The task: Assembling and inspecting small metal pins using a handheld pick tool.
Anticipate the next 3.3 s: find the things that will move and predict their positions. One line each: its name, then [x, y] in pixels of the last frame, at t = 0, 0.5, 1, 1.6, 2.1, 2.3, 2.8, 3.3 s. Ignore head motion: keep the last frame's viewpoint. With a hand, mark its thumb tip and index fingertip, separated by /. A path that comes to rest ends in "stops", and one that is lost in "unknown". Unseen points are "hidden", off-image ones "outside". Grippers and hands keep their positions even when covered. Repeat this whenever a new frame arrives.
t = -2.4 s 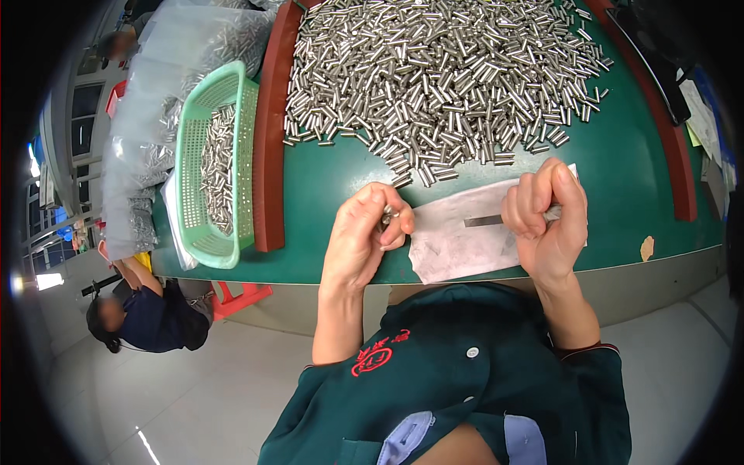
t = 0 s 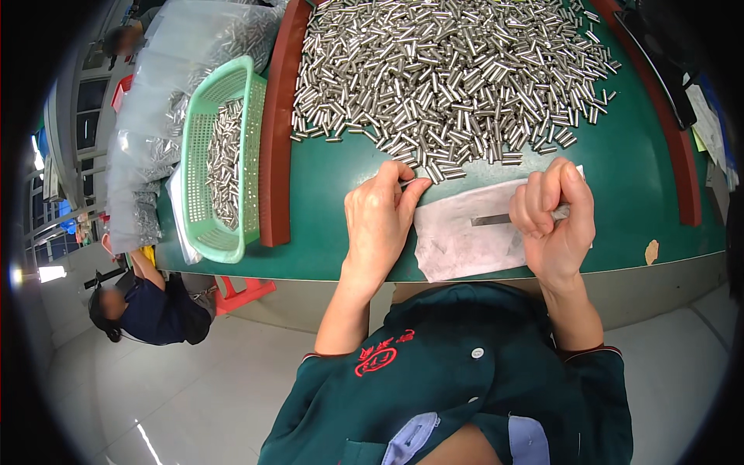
flat metal pick tool: [515, 217] [514, 216] [517, 218] [516, 222] [513, 215] [509, 216] [496, 218] [496, 217]
handful of small metal pins: hidden [385, 193] [394, 195] [439, 219] [422, 227] stops
left hand: [419, 184]/[400, 182] [390, 188]/[397, 181] [389, 190]/[404, 186] [450, 221]/[439, 216] [443, 217]/[436, 218] stops
right hand: [568, 165]/[551, 207] [566, 164]/[551, 206] [568, 166]/[552, 208] [591, 172]/[544, 229] [571, 147]/[552, 216] [555, 143]/[543, 212] [532, 144]/[518, 209] [546, 151]/[525, 214]

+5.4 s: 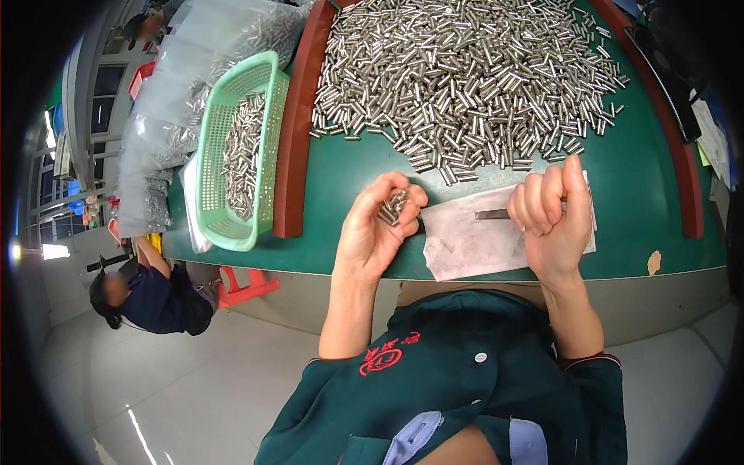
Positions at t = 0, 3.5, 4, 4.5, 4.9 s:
handful of small metal pins: [393, 207] [391, 189] [399, 192] [401, 198] [446, 226]
left hand: [385, 179]/[404, 182] [413, 174]/[407, 176] [396, 177]/[409, 176] [400, 180]/[416, 180] [462, 228]/[451, 220]

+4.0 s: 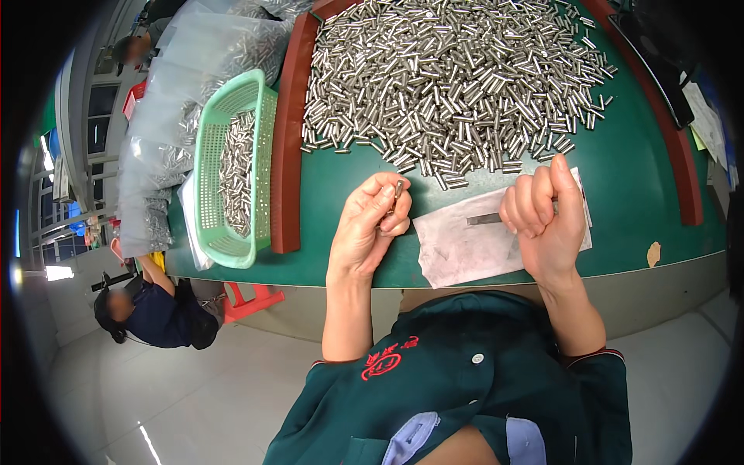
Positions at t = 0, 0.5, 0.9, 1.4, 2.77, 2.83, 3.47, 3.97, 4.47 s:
flat metal pick tool: [508, 216] [509, 218] [516, 215] [499, 224] [476, 225] [479, 223] [489, 221] [496, 220] [501, 219]
handful of small metal pins: [392, 202] [394, 208] [440, 233] [436, 238] [433, 240] [430, 239] [425, 232] [420, 227] [439, 237]
left hand: [388, 187]/[401, 186] [392, 190]/[407, 189] [457, 233]/[445, 226] [452, 231]/[442, 232] [451, 230]/[441, 231] [449, 228]/[440, 230] [390, 189]/[404, 212] [436, 213]/[430, 211] [453, 230]/[446, 230]
right hand: [559, 158]/[552, 218] [561, 161]/[552, 220] [579, 159]/[557, 220] [563, 156]/[542, 221] [533, 161]/[520, 228] [537, 154]/[525, 220] unknown

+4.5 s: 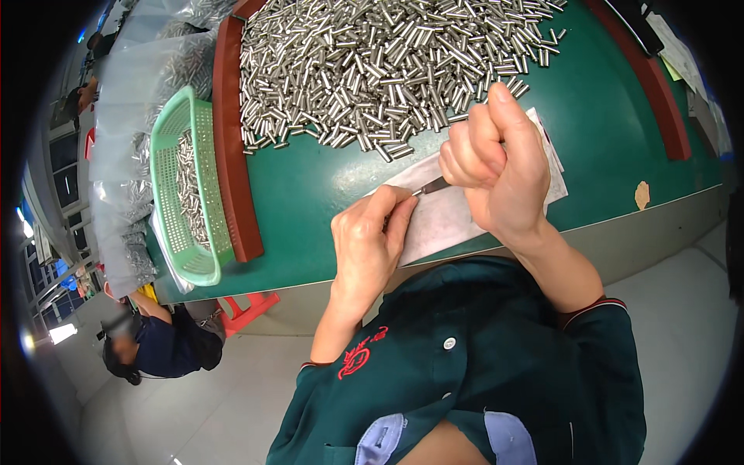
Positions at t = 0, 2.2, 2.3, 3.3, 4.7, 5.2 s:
handful of small metal pins: [393, 212] [344, 210] [338, 211] hidden hidden hidden
left hand: [407, 202]/[399, 203] [329, 174]/[352, 171] [325, 177]/[345, 178] [354, 154]/[342, 147] [329, 171]/[324, 163] [327, 170]/[329, 165]
right hand: [497, 87]/[504, 161] [483, 95]/[488, 170] [483, 97]/[489, 171] [488, 98]/[493, 171] stops

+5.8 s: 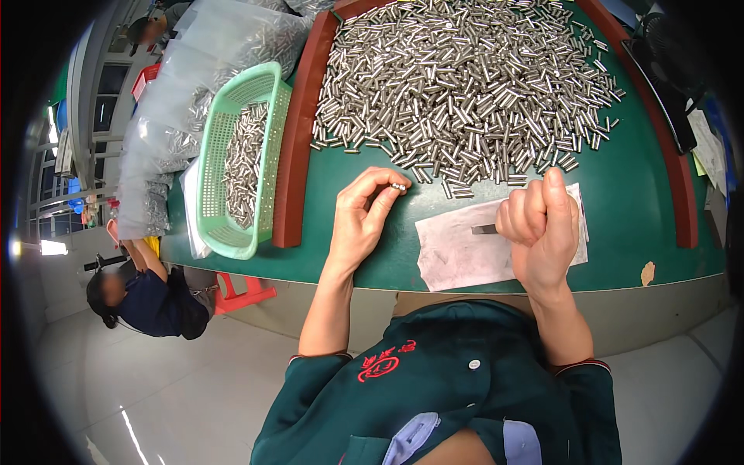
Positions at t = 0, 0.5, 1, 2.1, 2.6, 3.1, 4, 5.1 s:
flat metal pick tool: [500, 229] [502, 224] [499, 227] [491, 227] [485, 226] hidden hidden [485, 228]
few small metal pins: [398, 187] [455, 230] [453, 230] [451, 229] [453, 228] [452, 226] [453, 224] [459, 224]
left hand: [395, 189]/[399, 187] [449, 234]/[452, 226] stops
right hand: [550, 172]/[543, 230] [562, 167]/[548, 229] [554, 166]/[538, 228] [546, 171]/[528, 231] [537, 179]/[520, 239] [511, 189]/[479, 232] unknown

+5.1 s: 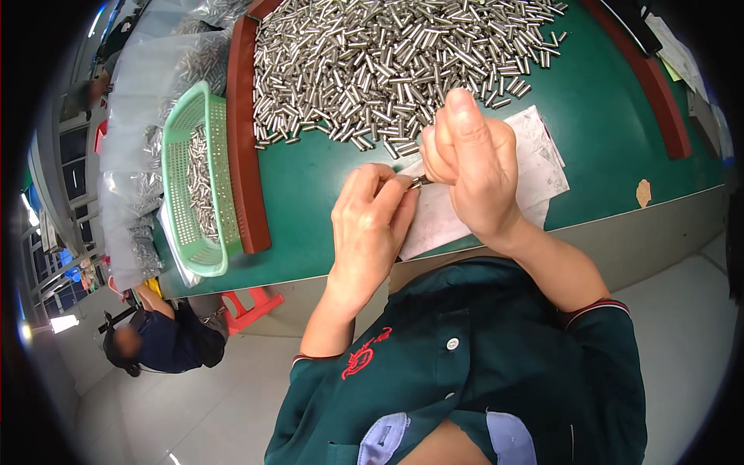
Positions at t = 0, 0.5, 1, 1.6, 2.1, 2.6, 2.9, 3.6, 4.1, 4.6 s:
few small metal pins: [415, 184] [400, 173] [390, 181] [395, 182] [408, 191] [391, 184] [360, 189] [358, 174] [357, 165] [356, 176]
left hand: [406, 195]/[403, 187] [400, 184]/[393, 176] [376, 174]/[403, 172] [394, 188]/[408, 176] [408, 196]/[414, 180] [389, 182]/[404, 174] [345, 176]/[359, 179] [352, 151]/[342, 154] [360, 167]/[354, 160] [354, 178]/[352, 171]
right hand: [457, 97]/[462, 163] [466, 94]/[470, 167] [468, 93]/[472, 165] [472, 92]/[476, 158] [474, 92]/[478, 158] [474, 90]/[480, 157] [477, 90]/[480, 157] [477, 92]/[481, 161] [474, 96]/[479, 162] unknown

